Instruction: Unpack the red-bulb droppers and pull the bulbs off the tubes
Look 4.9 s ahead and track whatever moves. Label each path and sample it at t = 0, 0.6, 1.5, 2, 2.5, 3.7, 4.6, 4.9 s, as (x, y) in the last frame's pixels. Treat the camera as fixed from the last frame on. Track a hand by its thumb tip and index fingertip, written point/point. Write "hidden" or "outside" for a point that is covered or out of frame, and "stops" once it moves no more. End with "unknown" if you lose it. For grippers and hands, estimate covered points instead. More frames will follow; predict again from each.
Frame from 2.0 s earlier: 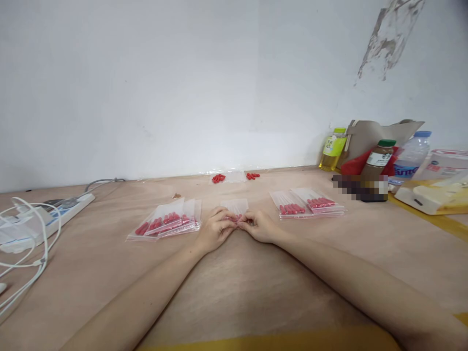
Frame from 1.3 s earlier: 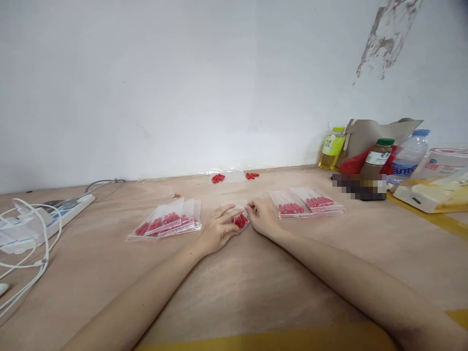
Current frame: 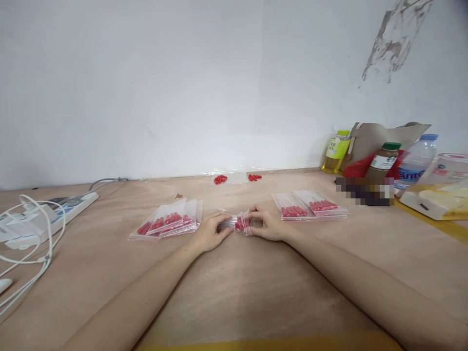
pair of red-bulb droppers: hidden hidden hidden (248, 222) (255, 219) (267, 211) (259, 211) hidden
right hand: (248, 231)/(242, 222) (247, 231)/(247, 222) (251, 226)/(249, 226) (255, 227)/(254, 226) (258, 227)/(257, 218) (267, 223)/(262, 215) (271, 218)/(265, 216) (253, 218)/(252, 216)

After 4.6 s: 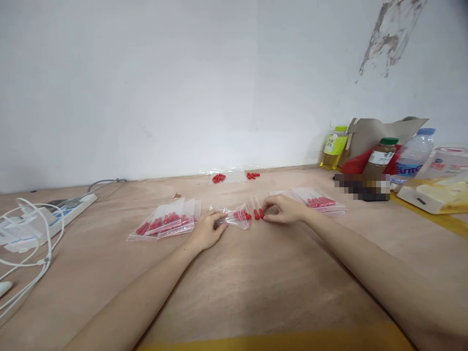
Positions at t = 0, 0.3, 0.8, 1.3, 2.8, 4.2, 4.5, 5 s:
clear zip bag: (233, 216) (234, 217) (234, 221) (232, 221) (233, 216) (231, 216) (229, 214) (289, 184)
bunch of red-bulb droppers: (239, 215) (239, 215) (240, 221) (240, 221) (270, 189) (265, 206) stops
left hand: (227, 222)/(229, 216) (230, 222)/(230, 219) (231, 224)/(236, 216) (234, 230)/(237, 214) (236, 236)/(232, 212) (231, 229)/(227, 212) (223, 223)/(226, 210) (230, 228)/(229, 215)
right hand: (269, 216)/(263, 214) (251, 217)/(250, 215) (245, 228)/(246, 218) (246, 230)/(244, 219) (277, 187)/(276, 185) (239, 229)/(235, 216) (246, 221)/(241, 222) (291, 184)/(295, 185)

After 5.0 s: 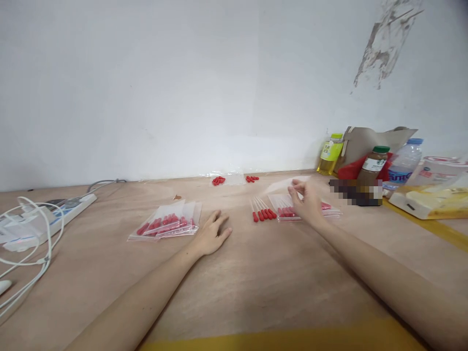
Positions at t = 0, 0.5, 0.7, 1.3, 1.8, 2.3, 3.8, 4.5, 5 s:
clear zip bag: (287, 188) (304, 199) (308, 202) stops
clear zip bag: (284, 208) (284, 208) (284, 205) (255, 185) (224, 220) (227, 221) (225, 217) (226, 220) (233, 232)
left hand: (230, 230)/(229, 217) (230, 229)/(229, 218) (230, 229)/(229, 218) (228, 226)/(222, 203) (230, 234)/(234, 220) (237, 237)/(235, 225) (233, 224)/(237, 228) (227, 219)/(229, 217) (229, 228)/(234, 222)
right hand: (289, 189)/(292, 189) (297, 216)/(295, 209) (293, 218)/(279, 210) (268, 190)/(262, 186) (243, 224)/(234, 224) (247, 223)/(247, 224) (237, 224)/(236, 226) (243, 234)/(241, 236) (249, 226)/(244, 227)

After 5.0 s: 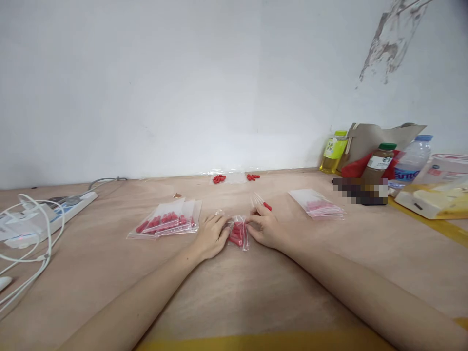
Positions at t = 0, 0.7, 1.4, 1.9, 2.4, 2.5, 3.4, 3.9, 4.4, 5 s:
clear zip bag: (233, 231) (230, 242) (231, 241) (231, 242) (232, 240) (232, 240) (230, 239) stops
small bunch of red-bulb droppers: hidden hidden hidden (235, 236) (258, 216) (269, 200) (252, 209) stops
left hand: (229, 227)/(233, 220) (223, 239)/(225, 234) (224, 239)/(224, 235) (225, 240)/(224, 235) (223, 241)/(223, 234) (223, 241)/(223, 234) (221, 240)/(220, 233) (221, 240)/(220, 218) (222, 239)/(221, 221) (220, 238)/(226, 232)
right hand: (249, 225)/(244, 226) (239, 236)/(236, 229) (241, 234)/(239, 231) (240, 235)/(236, 232) (264, 209)/(266, 206) (276, 195)/(277, 191) (250, 219)/(245, 216) (246, 241)/(238, 235) stops

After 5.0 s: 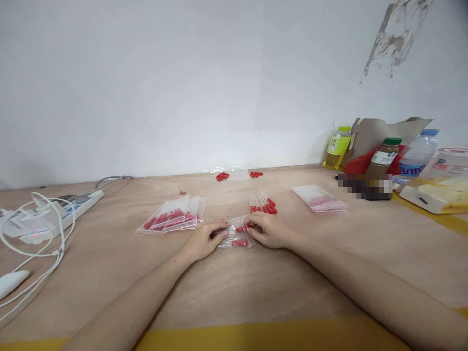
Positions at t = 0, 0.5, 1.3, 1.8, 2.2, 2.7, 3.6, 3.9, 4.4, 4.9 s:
small bunch of red-bulb droppers: (238, 230) (242, 231) (247, 230) (273, 186) (266, 200) (262, 204) stops
red-bulb dropper: (234, 244) (234, 244) (234, 244) (234, 244) (234, 244) (234, 244) (234, 244) (234, 244) (236, 240) (261, 208)
left hand: (227, 232)/(232, 227) (227, 233)/(232, 227) (227, 233)/(231, 226) (227, 233)/(231, 226) (227, 233)/(230, 226) (227, 233)/(230, 226) (228, 245)/(232, 226) (229, 245)/(231, 226) (229, 239)/(232, 225) (228, 241)/(229, 216)
right hand: (252, 232)/(242, 229) (251, 236)/(248, 232) (254, 233)/(252, 232) (283, 186)/(282, 185) (266, 200)/(263, 201) (258, 207)/(258, 208) (246, 237)/(246, 241) (249, 244)/(245, 245) (245, 247)/(244, 244) (259, 213)/(256, 214)

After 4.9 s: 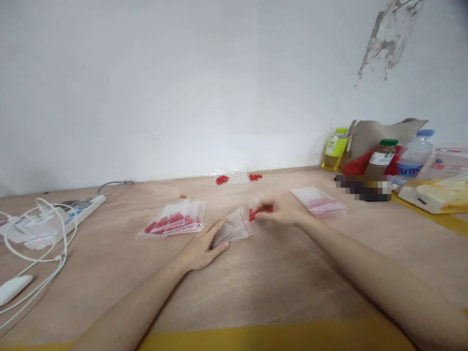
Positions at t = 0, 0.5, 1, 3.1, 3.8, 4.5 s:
clear zip bag: (232, 229) (236, 232) (237, 234) (287, 197) stops
clear zip bag of red-bulb droppers: hidden hidden hidden hidden (245, 250) (236, 246)
red-bulb dropper: (257, 211) (266, 200) (262, 206) stops
left hand: (226, 244)/(228, 219) (225, 240)/(232, 229) (226, 243)/(233, 230) (223, 240)/(228, 222) (226, 240)/(229, 217) (231, 247)/(237, 230)
right hand: (257, 216)/(255, 217) (271, 201)/(272, 198) (253, 210)/(257, 219) unknown

